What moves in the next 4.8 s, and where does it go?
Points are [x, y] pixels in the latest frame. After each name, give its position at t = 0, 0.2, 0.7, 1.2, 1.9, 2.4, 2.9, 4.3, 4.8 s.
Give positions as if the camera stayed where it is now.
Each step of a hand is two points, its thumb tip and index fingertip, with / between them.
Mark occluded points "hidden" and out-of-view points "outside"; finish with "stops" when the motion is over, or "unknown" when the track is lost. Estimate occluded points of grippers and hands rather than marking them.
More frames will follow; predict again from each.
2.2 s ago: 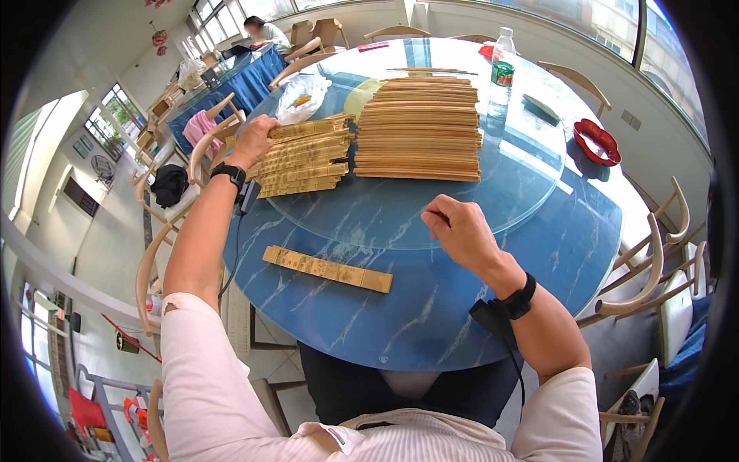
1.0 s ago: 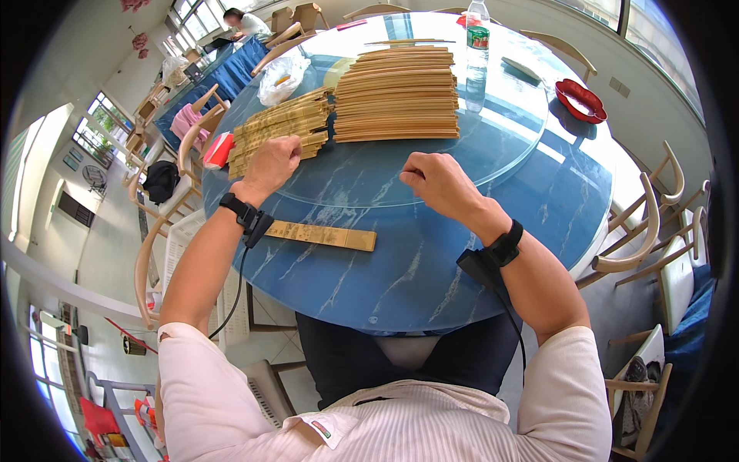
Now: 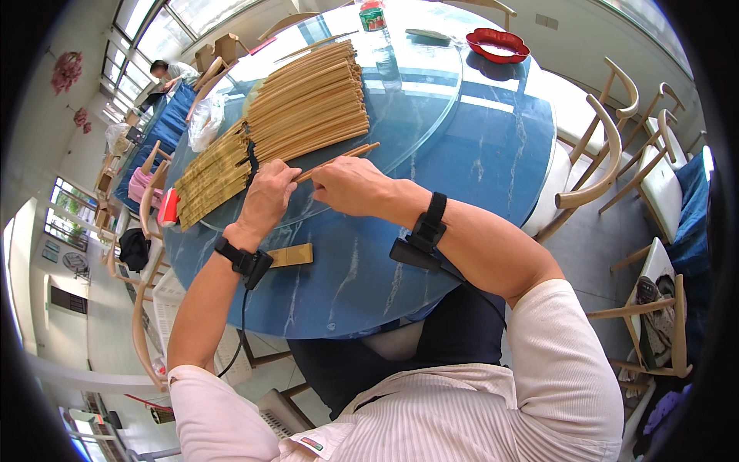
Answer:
pair of wooden chopsticks: [331, 163] [333, 174] [286, 169] [309, 150] [300, 171] [334, 145] [340, 141] [325, 187] [326, 187]
gold paper chopstick sleeve: [278, 256] [278, 256] [278, 256] [278, 256] [262, 251] [283, 175] [240, 167] [228, 160] [257, 155]
left hand: [294, 187]/[298, 172] [292, 191]/[290, 186] [244, 175]/[249, 170] [234, 183]/[238, 169] [284, 260]/[281, 233] [302, 204]/[301, 198] [249, 167]/[256, 163] [238, 175]/[246, 177] [314, 188]/[320, 188]
right hand: [319, 197]/[328, 194] [309, 189]/[313, 187] [316, 166]/[327, 170] [310, 151]/[322, 165] [291, 183]/[313, 187] [306, 161]/[320, 156] [320, 154]/[330, 152] [306, 187]/[318, 207] [301, 190]/[316, 202]

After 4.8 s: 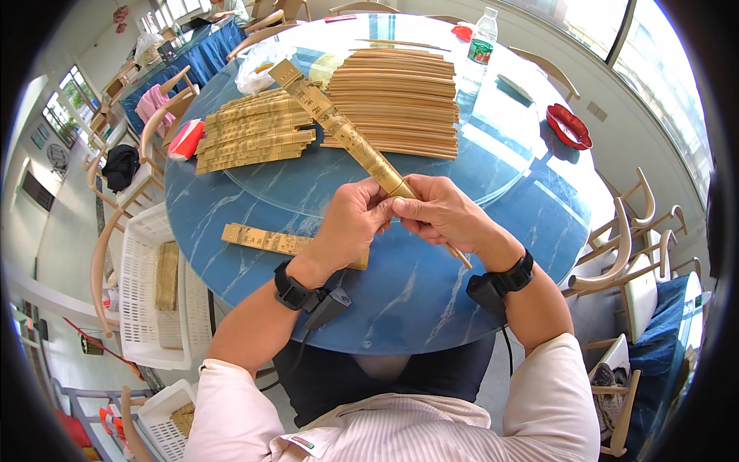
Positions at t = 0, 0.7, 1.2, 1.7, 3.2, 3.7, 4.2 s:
pair of wooden chopsticks: [410, 199] [346, 181] [338, 175] [336, 175] hidden hidden hidden
gold paper chopstick sleeve: [343, 131] [279, 137] [296, 145] [307, 156] [255, 103] hidden hidden
left hand: [401, 196]/[403, 197] [296, 136]/[311, 134] [310, 142]/[325, 140] [303, 144]/[318, 140] [276, 99]/[277, 108] [316, 144]/[315, 143] [330, 156]/[332, 149]
right hand: [394, 195]/[392, 210] [389, 210]/[385, 223] [388, 209]/[378, 212] [386, 203]/[377, 208] [393, 182]/[397, 194] [392, 185]/[394, 195] [386, 192]/[388, 198]

